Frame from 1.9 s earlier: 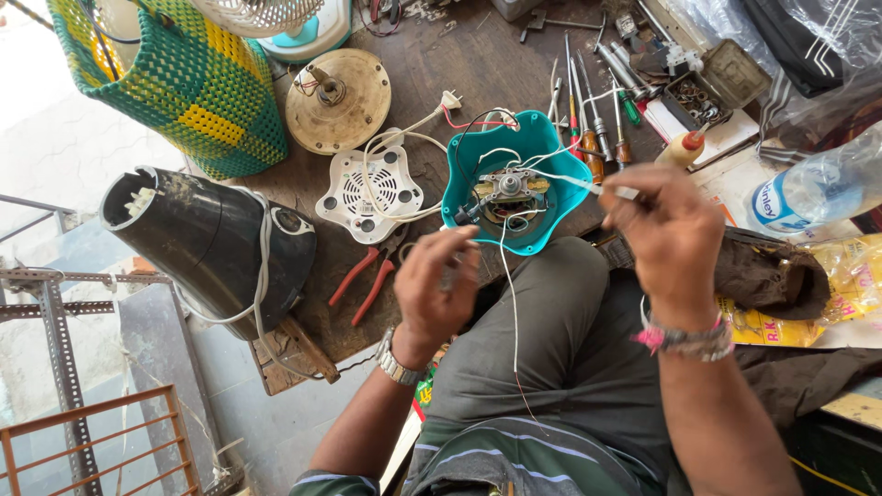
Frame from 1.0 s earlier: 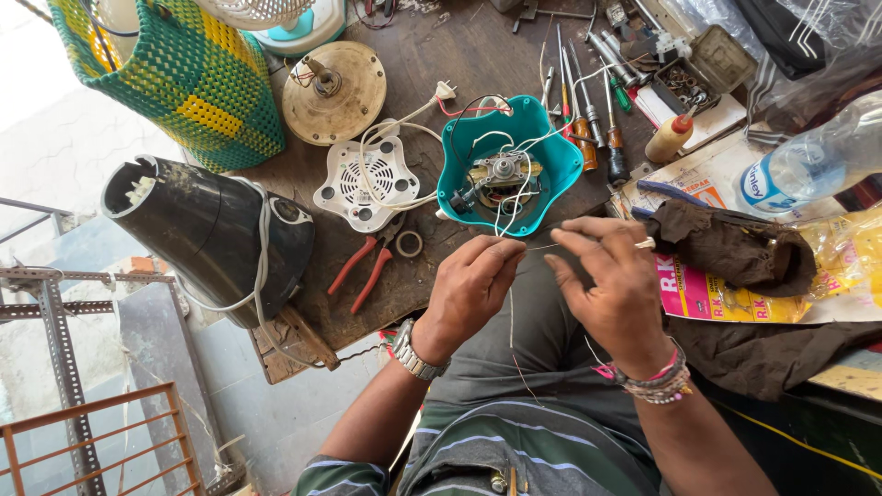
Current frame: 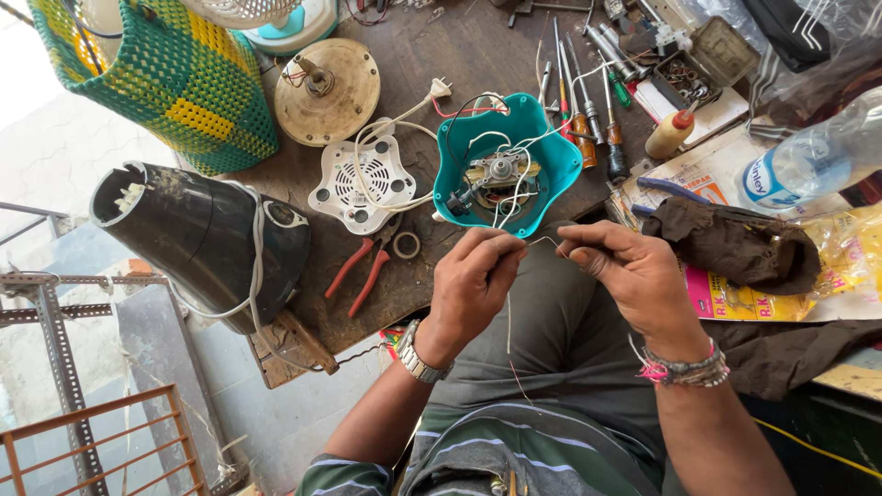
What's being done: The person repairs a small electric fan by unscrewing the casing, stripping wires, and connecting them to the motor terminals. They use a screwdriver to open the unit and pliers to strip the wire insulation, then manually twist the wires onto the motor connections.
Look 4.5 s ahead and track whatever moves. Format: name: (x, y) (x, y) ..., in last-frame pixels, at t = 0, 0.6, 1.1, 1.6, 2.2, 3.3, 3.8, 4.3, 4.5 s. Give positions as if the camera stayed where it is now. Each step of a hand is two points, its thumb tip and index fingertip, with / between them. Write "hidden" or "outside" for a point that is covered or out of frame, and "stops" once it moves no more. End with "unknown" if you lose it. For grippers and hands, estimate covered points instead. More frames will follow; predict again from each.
white motor lead wire: (515, 209) (527, 208) (522, 205) (518, 200) (517, 196) (533, 194) (539, 192) (546, 191) (547, 190)
left hand: (521, 252)/(521, 243) (535, 268)/(538, 250) (528, 258)/(531, 244) (523, 260)/(533, 241) (522, 250)/(526, 235) (538, 244)/(543, 234) (542, 244)/(548, 230) (543, 238)/(544, 227) (546, 237)/(547, 226)
right hand: (573, 257)/(564, 232) (563, 250)/(560, 240) (548, 256)/(546, 236) (554, 253)/(545, 245) (546, 240)/(549, 226) (559, 248)/(556, 236) (558, 235)/(560, 228) stops

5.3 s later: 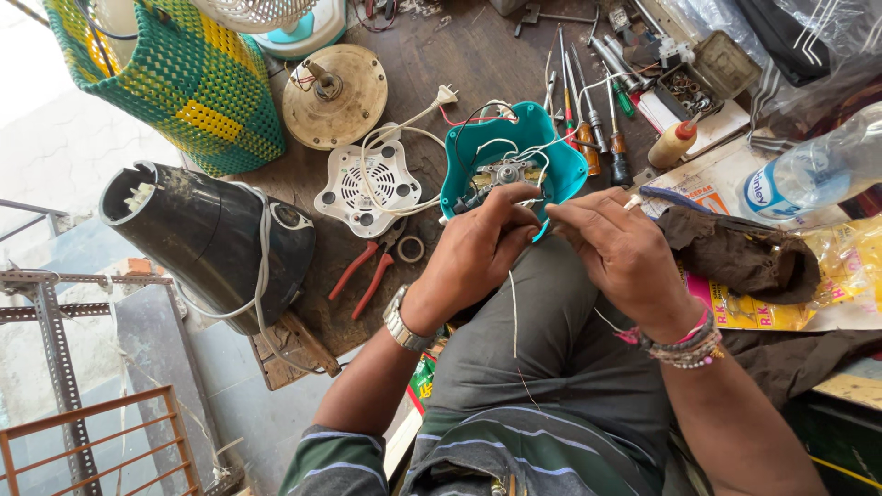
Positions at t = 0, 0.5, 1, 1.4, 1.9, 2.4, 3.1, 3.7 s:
white motor lead wire: (542, 172) (547, 168) (543, 159) (540, 175) (545, 180) (530, 200) (534, 199) (525, 207)
left hand: (530, 231)/(531, 191) (534, 234)/(546, 179) (539, 233)/(559, 164) (521, 220)/(527, 158) (520, 226)/(534, 169) (508, 263)/(540, 212) (507, 269)/(514, 220) (471, 274)/(462, 221)
right hand: (566, 232)/(555, 208) (564, 239)/(545, 217) (560, 240)/(555, 219) (561, 221)/(562, 191) (550, 237)/(537, 215) (538, 269)/(533, 250) (531, 271)/(539, 265) (535, 264)/(530, 246)

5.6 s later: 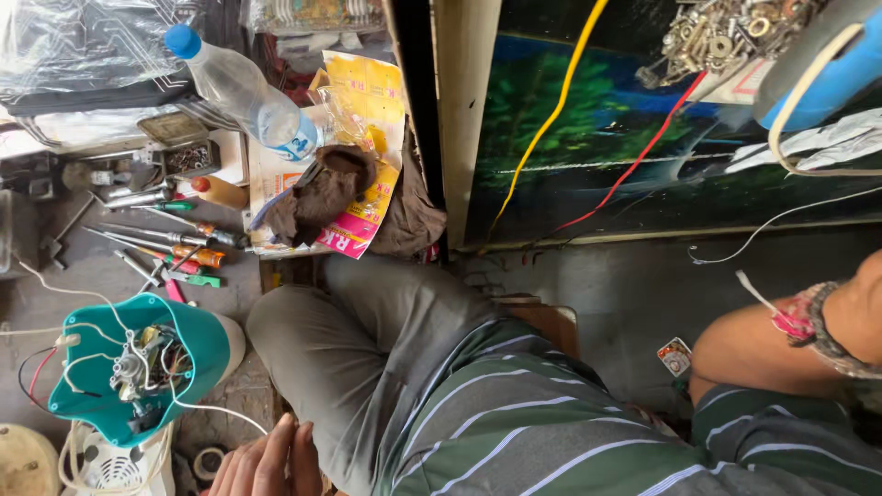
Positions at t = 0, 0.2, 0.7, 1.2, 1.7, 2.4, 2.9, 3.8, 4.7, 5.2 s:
white motor lead wire: (191, 396) (191, 396) (191, 396) (191, 396) (191, 396) (191, 396) (191, 396) (183, 356) (180, 359) (173, 375)
small brass wire connector: hidden hidden hidden hidden hidden hidden (323, 435) (245, 432) (246, 423) (244, 423)
left hand: (303, 419)/(282, 417) (304, 409)/(283, 406) (288, 408)/(264, 407) (301, 407)/(281, 405) (312, 417)/(305, 416) (343, 418)/(322, 416) (326, 440)/(335, 423) (238, 444)/(247, 431) (235, 438)/(248, 424) (233, 437)/(245, 425)
right hand: (837, 224)/(863, 211) (747, 201)/(763, 182) (808, 135)/outside unknown

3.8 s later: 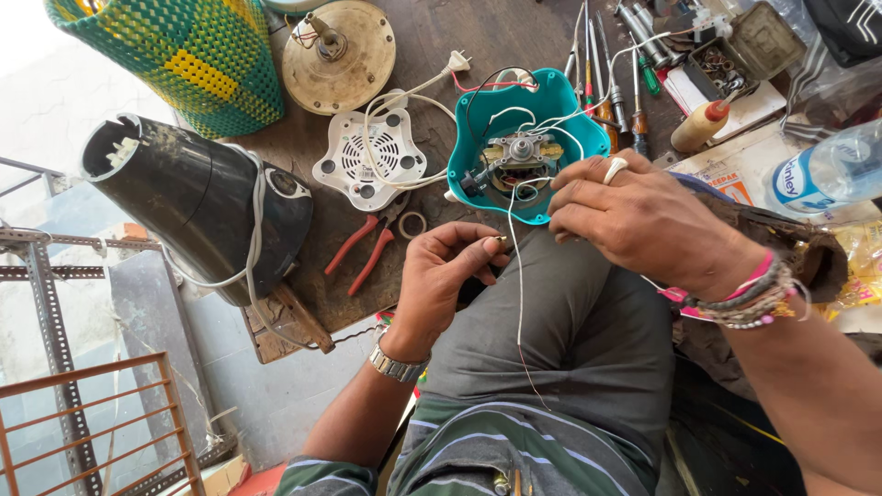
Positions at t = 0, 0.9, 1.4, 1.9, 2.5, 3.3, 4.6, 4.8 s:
red-handled pliers: (368, 242) (368, 242) (368, 242) (368, 242) (368, 242) (368, 242) (390, 244) (438, 300)
white motor lead wire: (576, 149) (568, 145) (556, 155) (556, 156) (555, 160) (542, 182) (555, 174) (553, 174)
small brass wire connector: (502, 238) (507, 233) (505, 230) (506, 222) (508, 225) (482, 202) (495, 197) (492, 195)
left hand: (492, 241)/(500, 237) (492, 232)/(504, 233) (491, 229)/(501, 230) (489, 222)/(495, 221) (494, 224)/(501, 225) (470, 198)/(475, 206) (484, 194)/(491, 201) (482, 195)/(491, 196)
right hand: (580, 237)/(557, 230) (625, 206)/(553, 202) (542, 233)/(533, 214) (531, 226)/(525, 217) (525, 234)/(519, 219) (397, 284)/(387, 274) (406, 290)/(404, 270) (439, 328)/(427, 294)

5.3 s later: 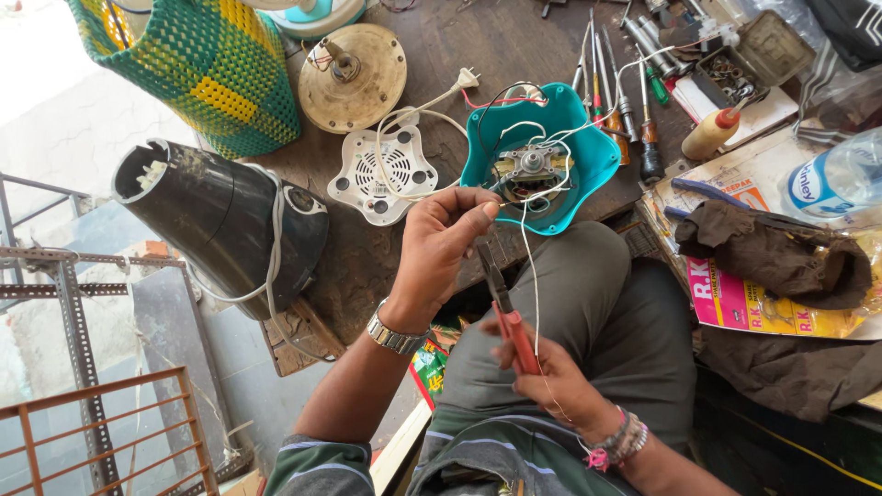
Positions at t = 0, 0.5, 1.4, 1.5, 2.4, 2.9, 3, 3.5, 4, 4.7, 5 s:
teal motor housing: (539, 157) (539, 157) (539, 157) (539, 157) (539, 157) (539, 157) (539, 157) (539, 157) (474, 171) (458, 173) (450, 187)
red-handled pliers: (507, 314) (535, 294) (540, 291) (540, 290) (719, 307) (761, 236) stops
white motor lead wire: (564, 182) (560, 195) (564, 199) (564, 198) (550, 209) (503, 176) stops
small brass wire connector: (502, 204) (507, 226) (510, 235) (510, 236) (508, 248) (529, 266) (533, 269) (554, 215) (494, 233) (460, 265) (479, 249)
left hand: (490, 210)/(496, 206) (488, 226)/(497, 223) (500, 238)/(505, 235) (500, 239)/(503, 236) (499, 252)/(507, 245) (516, 270)/(513, 263) (527, 275)/(524, 268) (478, 222)/(450, 194) (408, 169)/(417, 160) (404, 152)/(415, 151) (395, 203)/(398, 192)
right hand: (518, 389)/(499, 348) (530, 366)/(523, 299) (527, 328)/(530, 321) (527, 326)/(529, 321) (697, 353)/(713, 335) (642, 276)/(654, 245) (570, 290)/(568, 257) (559, 220)/(564, 211) (507, 232)/(507, 223) (472, 268)/(466, 258) (489, 250)/(483, 241)

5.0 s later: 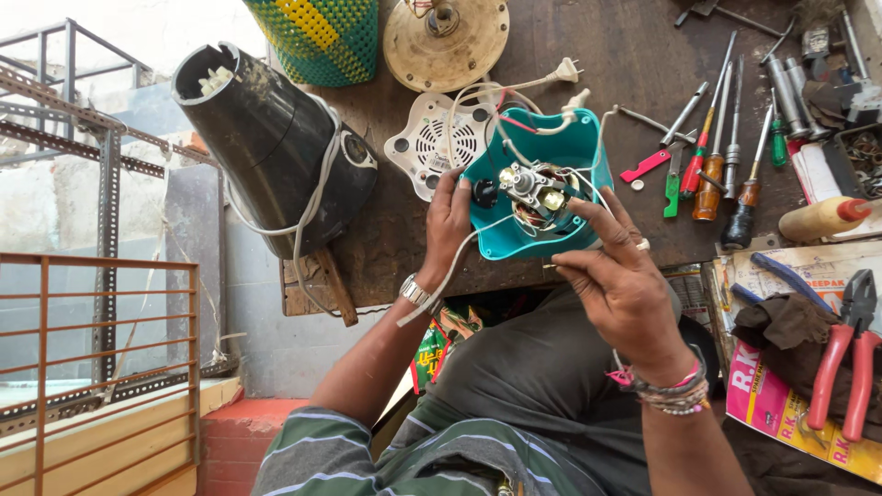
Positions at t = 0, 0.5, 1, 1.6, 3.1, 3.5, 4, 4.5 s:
teal motor housing: (535, 186) (531, 192) (530, 204) (531, 206) (516, 197) (521, 192) (513, 187) (530, 161)
small brass wire connector: (549, 266) (556, 259) (548, 273) (550, 277) (543, 256) (555, 251) (532, 247) (533, 252)
left hand: (466, 180)/(472, 169) (476, 220)/(456, 187) (471, 227)/(472, 207) (474, 231)/(471, 208) (474, 238)/(468, 212) (479, 237)/(471, 209) (467, 225)/(463, 202) (475, 161)/(472, 137)
right hand: (558, 271)/(556, 259) (564, 264)/(566, 254) (554, 280)/(555, 268) (557, 285)/(559, 273) (551, 258)/(551, 250) (562, 251)/(563, 240) (543, 251)/(541, 238) (548, 261)/(545, 246)

